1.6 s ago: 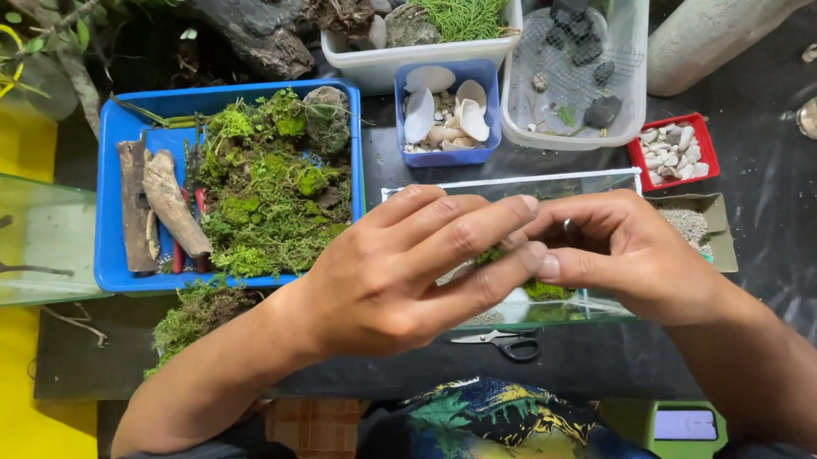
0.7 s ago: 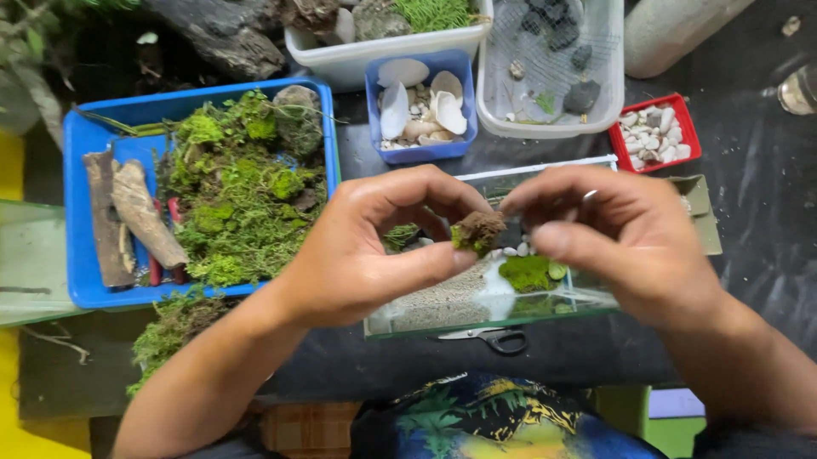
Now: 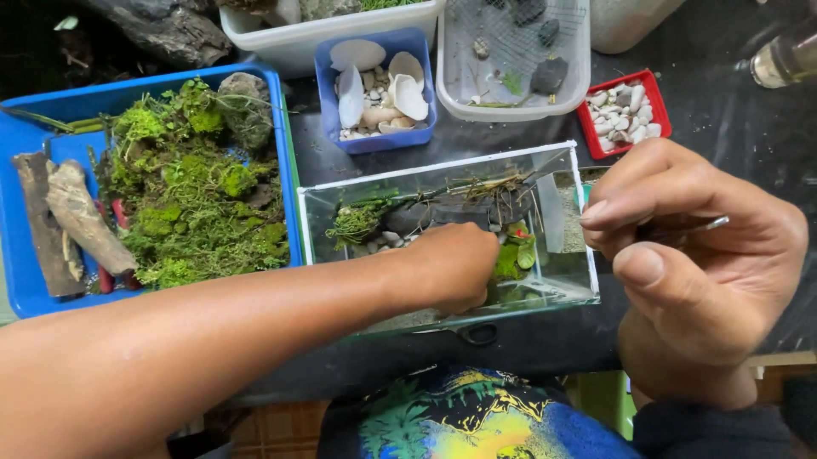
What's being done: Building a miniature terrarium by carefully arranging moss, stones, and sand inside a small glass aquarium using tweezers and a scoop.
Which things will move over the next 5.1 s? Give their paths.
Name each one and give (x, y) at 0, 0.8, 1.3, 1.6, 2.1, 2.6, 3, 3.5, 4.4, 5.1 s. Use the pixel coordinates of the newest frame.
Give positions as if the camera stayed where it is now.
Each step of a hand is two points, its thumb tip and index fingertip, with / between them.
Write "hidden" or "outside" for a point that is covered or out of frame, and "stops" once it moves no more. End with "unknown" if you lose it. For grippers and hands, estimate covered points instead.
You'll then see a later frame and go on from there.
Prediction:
metal tweezers: (683, 228) (677, 225) (664, 224) (661, 224) (654, 225) (659, 226) (663, 220) (714, 215) hidden (519, 239)
small bright green moss tuft: (237, 180) (237, 180) (237, 180) (237, 180) (237, 180) (237, 180) (237, 180) (237, 180) (237, 180) (200, 158)
left hand: (455, 283)/(461, 287) (466, 269)/(469, 276) (470, 269)/(473, 273) (468, 271)/(471, 275) (461, 270)/(466, 274) (470, 268)/(465, 270) (470, 266)/(466, 271) (443, 277)/(443, 288) (181, 197)/(186, 170) (180, 161)/(191, 146)
right hand: (627, 251)/(604, 209) (613, 250)/(592, 213) (597, 251)/(579, 214) (595, 248)/(576, 211) (590, 247)/(571, 211) (592, 250)/(572, 212) (597, 246)/(577, 208) (668, 240)/(617, 206) unknown

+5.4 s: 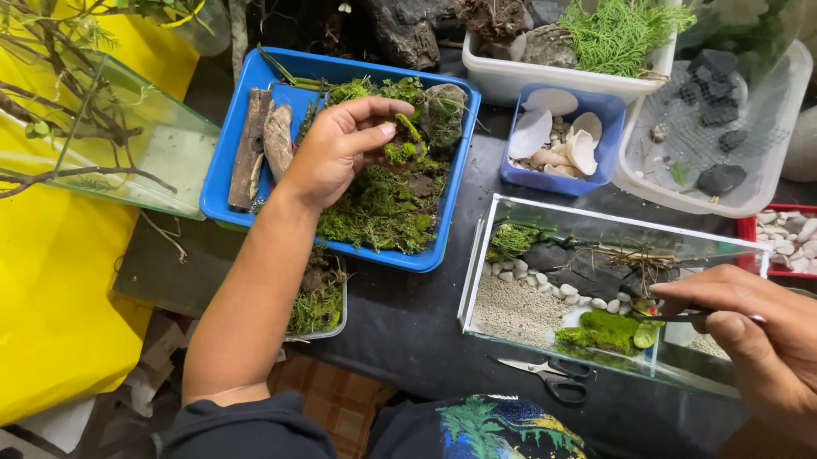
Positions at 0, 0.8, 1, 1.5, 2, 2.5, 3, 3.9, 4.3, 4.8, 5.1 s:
metal tweezers: (689, 315) (684, 313) (683, 314) (681, 315) (707, 308) (790, 339) (802, 356) (780, 351) (755, 342) (752, 337) (749, 335)
small bright green moss tuft: (407, 128) (415, 148) stops
small dark green moss piece: hidden hidden hidden hidden (395, 154) (597, 317) hidden hidden hidden hidden hidden
left hand: (395, 131)/(410, 112) (402, 170)/(412, 149) (423, 197)/(423, 175) (410, 165)/(409, 161) (433, 167)/(430, 156) (601, 327)/(586, 317) (559, 323)/(560, 326) (544, 326)/(552, 329) (550, 325)/(570, 318) (550, 324)/(556, 325) (547, 325)/(544, 327)
right hand: (717, 314)/(658, 286) (709, 313)/(655, 287) (707, 314)/(653, 287) (709, 317)/(654, 290) (731, 314)/(671, 288) outside/(737, 305) outside/(734, 326) (800, 368)/(715, 323) (777, 355)/(702, 318) (772, 351)/(703, 314) (768, 350)/(700, 313)

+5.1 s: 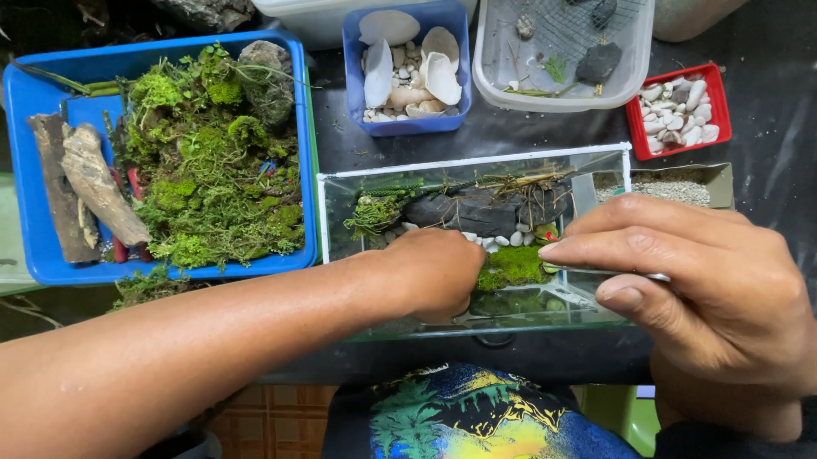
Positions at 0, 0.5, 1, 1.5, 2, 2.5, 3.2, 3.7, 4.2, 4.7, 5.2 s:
metal tweezers: (597, 270) (625, 261) (608, 256) (530, 262) (470, 267) (424, 270) (495, 275) (490, 271) (493, 267) (504, 263) (560, 211)
left hand: (450, 281)/(454, 281) (433, 290)/(433, 293) (233, 253)/(260, 240) (267, 279)/(291, 255) (287, 276)/(305, 254) (207, 210)/(217, 188) (281, 160)/(272, 146) (235, 147)/(230, 123) (204, 114)/(200, 111) (223, 122)/(216, 95) (265, 142)/(255, 134)
right hand: (610, 290)/(553, 252) (645, 280)/(573, 245) (644, 252)/(585, 226) (480, 272)/(475, 272) (496, 265)/(481, 273) (471, 264)/(443, 270) (512, 283)/(511, 280) (514, 279)/(514, 270) (514, 277)/(515, 269) (522, 273)/(523, 266) (588, 227)/(619, 219)

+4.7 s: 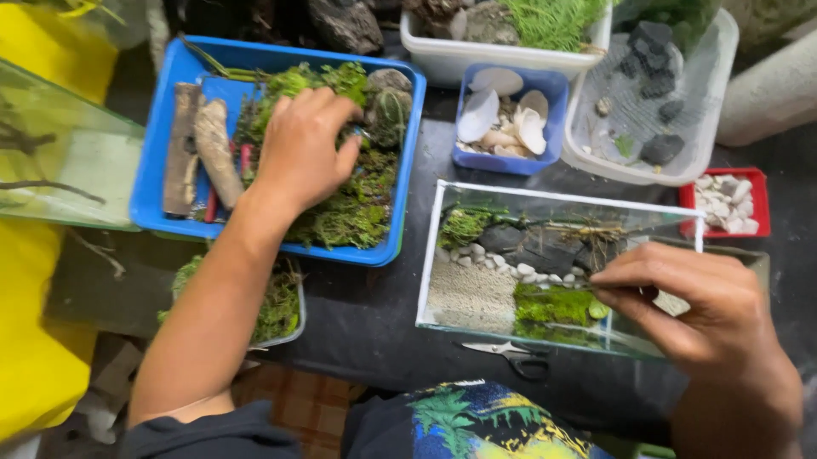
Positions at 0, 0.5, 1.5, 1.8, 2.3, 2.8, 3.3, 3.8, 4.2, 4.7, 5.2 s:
metal tweezers: (581, 284) (630, 252) (626, 263) (592, 269) (639, 260) (657, 231) (625, 238) (627, 258) (630, 264) (624, 278) (607, 282)
small bright green moss tuft: hidden hidden (376, 145) (448, 199) (507, 237) (547, 232) (569, 228) (556, 237) (557, 241) (570, 262) (553, 283)
left hand: (340, 125)/(342, 103) (362, 149)/(356, 141) (374, 152)/(376, 137) (442, 204)/(449, 184) (503, 244)/(507, 229) (545, 233)/(555, 225) (561, 234)/(582, 213) (554, 240)/(575, 210) (554, 247)/(573, 216) (537, 255)/(548, 214) (540, 276)/(550, 253)
right hand: (596, 295)/(598, 288) (655, 269)/(683, 266) (668, 292)/(698, 287) (637, 299)/(682, 301) (687, 281)/(730, 248) (668, 272)/(660, 208) (644, 256)/(647, 235) (656, 268)/(660, 254) (648, 267)/(658, 266) (651, 284)/(658, 285) (635, 307)/(632, 310)

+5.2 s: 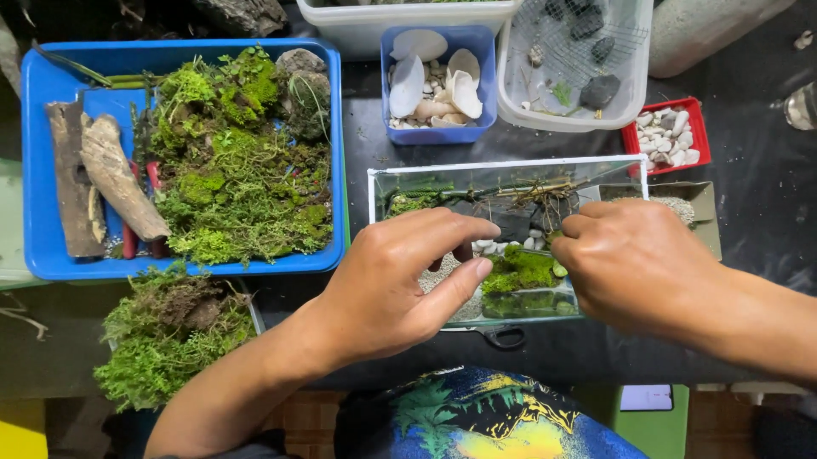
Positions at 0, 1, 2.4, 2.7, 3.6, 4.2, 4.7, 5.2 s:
metal tweezers: (564, 249) (544, 256) hidden (557, 270) hidden hidden hidden hidden
left hand: (487, 265)/(495, 238) (487, 270)/(502, 253) (483, 265)/(475, 264) (503, 284)/(526, 225) (466, 266)/(492, 229) stops
right hand: (597, 265)/(594, 269) (610, 267)/(608, 271) (608, 262)/(603, 270) (587, 275)/(608, 283) (556, 248)/(559, 256) (562, 248)/(568, 258) (521, 253)/(534, 260) (587, 248)/(581, 256)

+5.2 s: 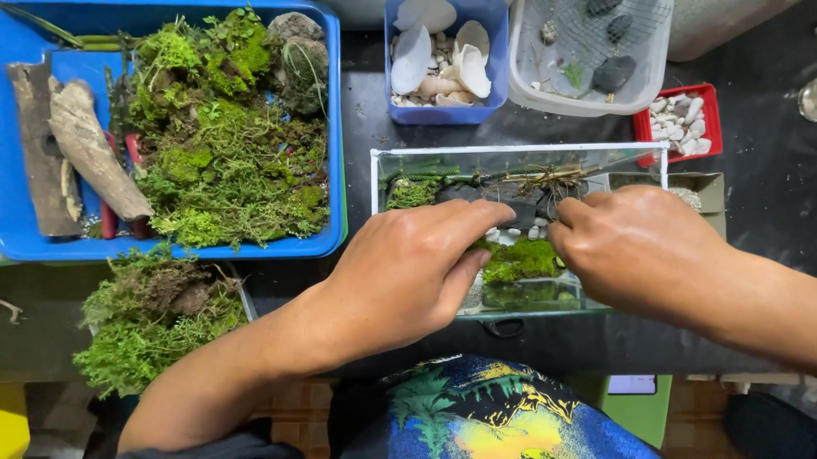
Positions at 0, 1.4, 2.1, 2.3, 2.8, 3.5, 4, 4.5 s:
left hand: (478, 256)/(508, 217) (496, 258)/(520, 256) (471, 268)/(499, 248) (478, 266)/(501, 249) (479, 268)/(503, 248) (476, 270)/(483, 261) (479, 273)/(487, 258) (474, 273)/(480, 273)
right hand: (594, 239)/(588, 247) (685, 258)/(691, 241) (572, 243)/(577, 252) (567, 245)/(569, 253) (582, 242)/(582, 252) (599, 243)/(593, 251) (583, 247)/(578, 252) (582, 247)/(576, 251)

